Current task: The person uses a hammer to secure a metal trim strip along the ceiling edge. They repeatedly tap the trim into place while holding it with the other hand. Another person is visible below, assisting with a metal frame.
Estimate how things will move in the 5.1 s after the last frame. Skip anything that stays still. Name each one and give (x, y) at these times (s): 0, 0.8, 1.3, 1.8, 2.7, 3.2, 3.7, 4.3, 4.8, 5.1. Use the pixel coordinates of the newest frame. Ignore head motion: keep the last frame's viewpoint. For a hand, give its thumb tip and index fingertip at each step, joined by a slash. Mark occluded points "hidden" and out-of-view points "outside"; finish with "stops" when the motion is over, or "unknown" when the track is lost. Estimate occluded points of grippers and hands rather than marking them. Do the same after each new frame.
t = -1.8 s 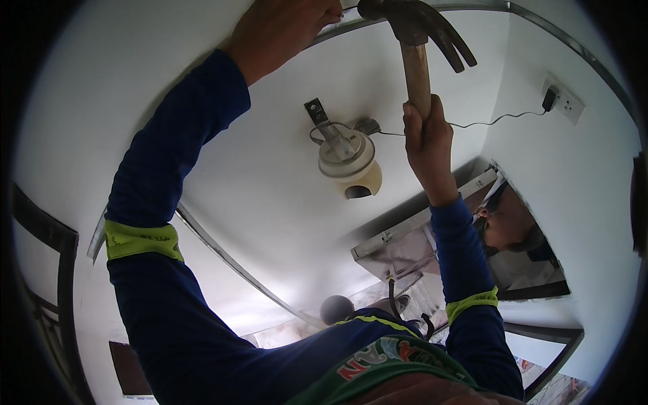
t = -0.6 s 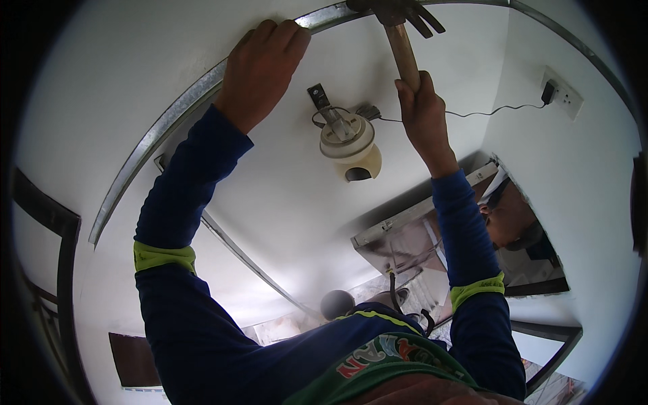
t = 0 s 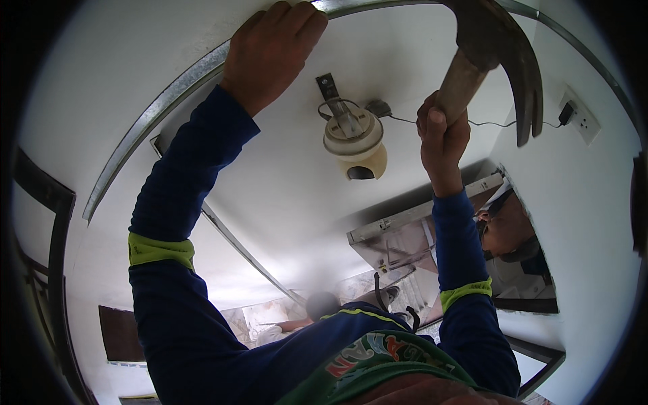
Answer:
claw hammer with wooden handle: (470, 69) (480, 92) (422, 33) (478, 29) (491, 57) (494, 73) (461, 18) (442, 22) (516, 49) (465, 20)
right hand: (426, 106)/(425, 99) (426, 104)/(424, 104) (407, 86)/(415, 83) (431, 82)/(434, 84) (469, 83)/(469, 67) (455, 68)/(455, 55) (449, 45)/(456, 51) (437, 51)/(447, 57) (490, 77)/(472, 64) (459, 57)/(457, 60)

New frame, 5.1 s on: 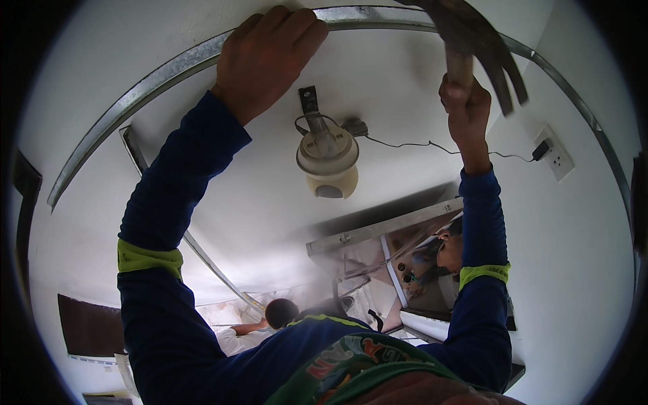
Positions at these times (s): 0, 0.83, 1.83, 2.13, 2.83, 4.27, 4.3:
claw hammer with wooden handle: (462, 53) (425, 53) (463, 69) (427, 56) (397, 320) (371, 369) (372, 368)
left hand: (301, 32)/(317, 24) (300, 32)/(317, 24) (302, 33)/(317, 26) (303, 34)/(317, 27) (279, 302)/(281, 304) (313, 299)/(315, 297) (314, 299)/(316, 298)
right hand: (447, 89)/(443, 88) (426, 82)/(434, 91) (429, 81)/(430, 63) (414, 76)/(420, 70) (386, 331)/(387, 338) (358, 374)/(357, 382) (358, 374)/(356, 382)

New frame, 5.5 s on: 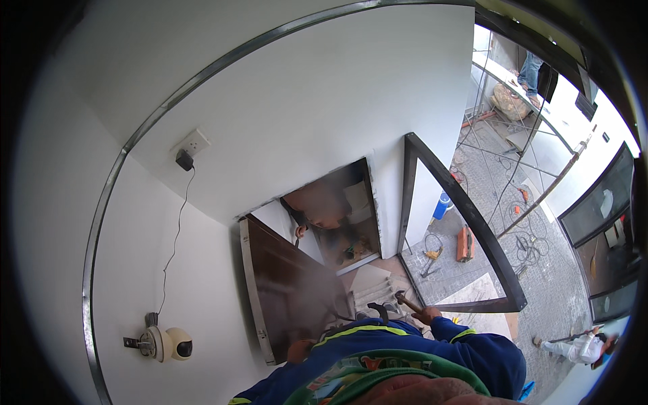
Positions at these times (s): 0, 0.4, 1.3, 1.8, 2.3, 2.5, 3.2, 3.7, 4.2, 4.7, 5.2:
claw hammer with wooden handle: (409, 303) (404, 303) (428, 281) (403, 292) (326, 178) (271, 116) (241, 102) (245, 100) hidden hidden hidden
left hand: (312, 347)/(316, 341) (307, 346)/(312, 338) (290, 279)/(288, 277) (218, 78)/(218, 77) (207, 81)/(205, 81) (206, 83)/(205, 83) (207, 83)/(204, 85) (211, 83)/(210, 84) (215, 81)/(215, 80) stops
right hand: (410, 315)/(423, 316) (406, 315)/(418, 316) (422, 294)/(430, 300) (403, 307)/(412, 309) (332, 201)/(326, 204) (272, 120)/(259, 133) (240, 95)/(226, 104) (246, 95)/(232, 105) (284, 69)/(294, 70) stops

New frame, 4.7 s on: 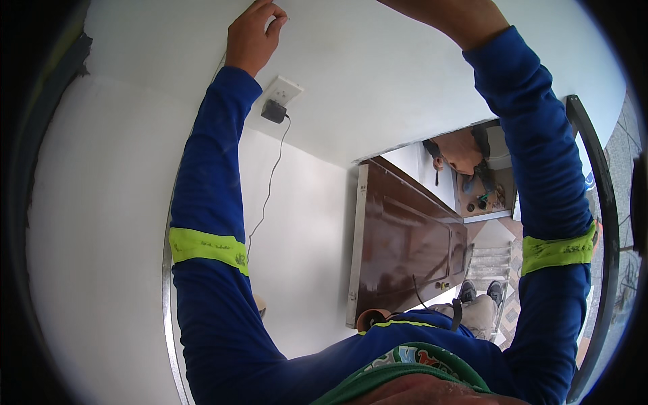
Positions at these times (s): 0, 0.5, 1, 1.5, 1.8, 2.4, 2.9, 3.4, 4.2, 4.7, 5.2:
left hand: (279, 16)/(276, 15) (281, 16)/(277, 14) (281, 16)/(277, 14) (277, 11)/(276, 6) (278, 5)/outside outside outside outside outside outside outside

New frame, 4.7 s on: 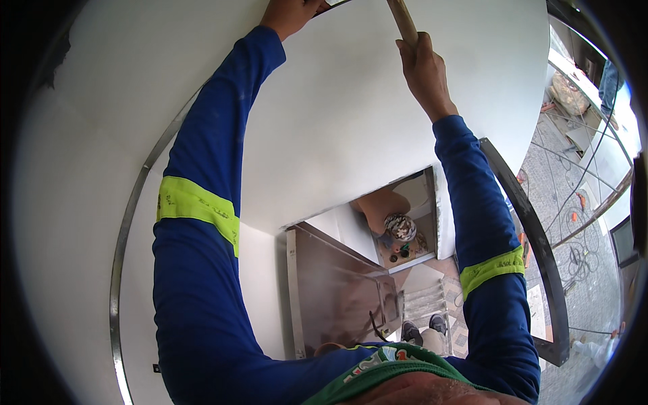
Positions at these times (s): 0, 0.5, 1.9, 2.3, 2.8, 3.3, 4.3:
claw hammer with wooden handle: (402, 18) (403, 26) (403, 29) (403, 28) (403, 29) (403, 28) (391, 35)
right hand: (395, 43)/(412, 45) (396, 42)/(410, 43) (395, 43)/(409, 44) (395, 44)/(409, 45) (395, 45)/(409, 45) (395, 42)/(409, 44) (382, 55)/(395, 49)

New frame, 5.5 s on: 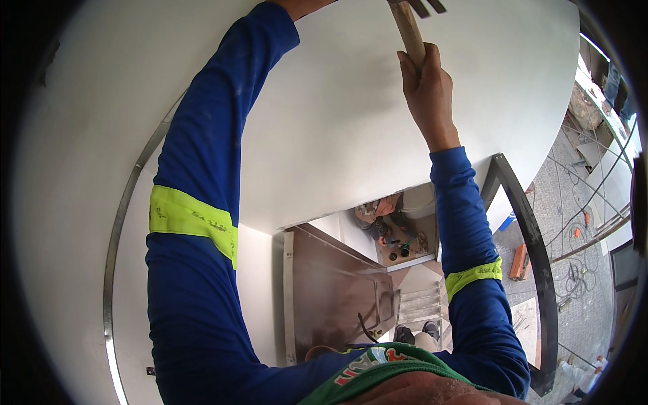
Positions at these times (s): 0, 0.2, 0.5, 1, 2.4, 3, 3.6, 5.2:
claw hammer with wooden handle: (410, 32) (423, 36) (425, 23) (429, 22) (420, 20) (464, 50) (476, 36) (447, 40)
left hand: outside outside outside (330, 11)/outside (323, 7)/(326, 3) (322, 6)/(327, 2) (321, 5)/(326, 0) (326, 7)/(330, 3)
right hand: (402, 54)/(418, 51) (401, 54)/(417, 52) (413, 44)/(427, 49) (418, 41)/(434, 46) (412, 49)/(411, 68) (422, 67)/(419, 83) (440, 75)/(432, 83) (417, 61)/(415, 81)

